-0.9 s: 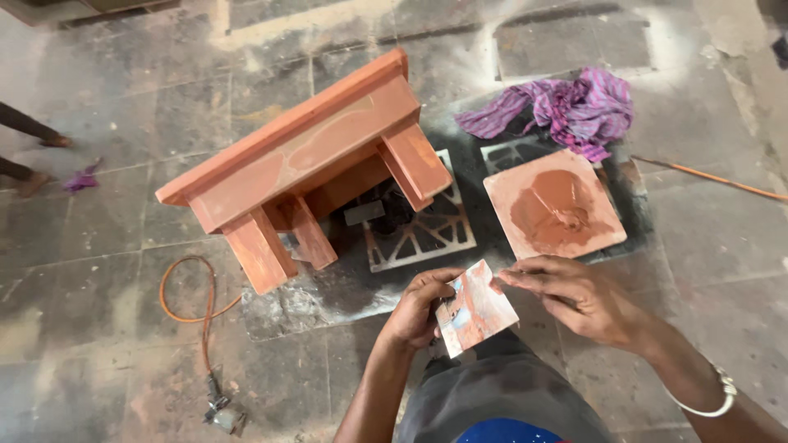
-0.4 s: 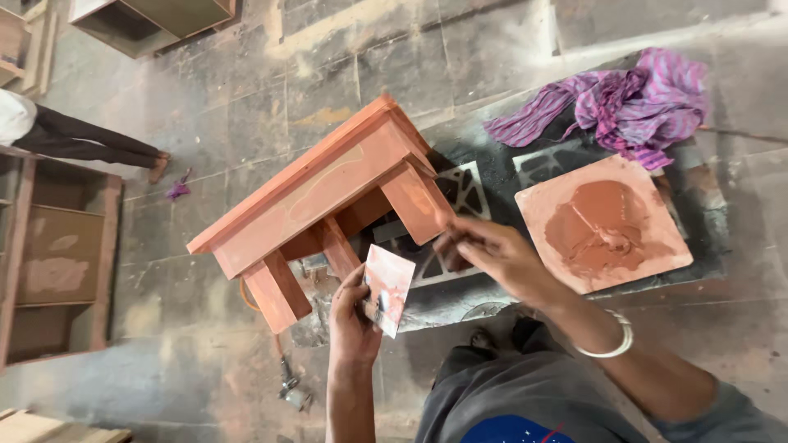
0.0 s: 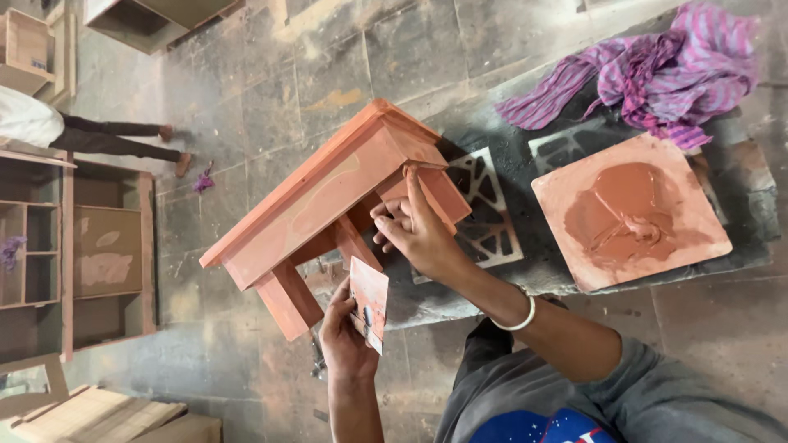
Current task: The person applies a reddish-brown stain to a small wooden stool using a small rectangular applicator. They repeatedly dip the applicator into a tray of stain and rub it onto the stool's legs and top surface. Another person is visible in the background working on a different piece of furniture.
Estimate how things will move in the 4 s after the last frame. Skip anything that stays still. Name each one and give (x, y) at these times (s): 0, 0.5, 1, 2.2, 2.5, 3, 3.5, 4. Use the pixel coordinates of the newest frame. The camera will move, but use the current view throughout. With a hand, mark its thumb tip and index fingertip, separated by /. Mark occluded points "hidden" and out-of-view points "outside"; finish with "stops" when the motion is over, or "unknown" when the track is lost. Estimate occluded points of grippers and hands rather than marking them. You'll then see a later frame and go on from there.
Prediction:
small rectangular stain-smeared applicator: (368, 304) (367, 302) (370, 298) (437, 344) (423, 333) (418, 340) (318, 386) (235, 357)
left hand: (348, 303)/(360, 271) (350, 299)/(363, 269) (353, 295)/(365, 266) (410, 324)/(434, 304) (402, 319)/(422, 299) (387, 328)/(403, 305) (292, 376)/(310, 359) (212, 359)/(229, 333)
right hand: (385, 221)/(415, 166) (396, 222)/(420, 165) (402, 218)/(420, 164) (487, 345)/(444, 303) (482, 329)/(442, 293) (443, 326)/(405, 299) (343, 364)/(299, 363) (249, 340)/(261, 293)

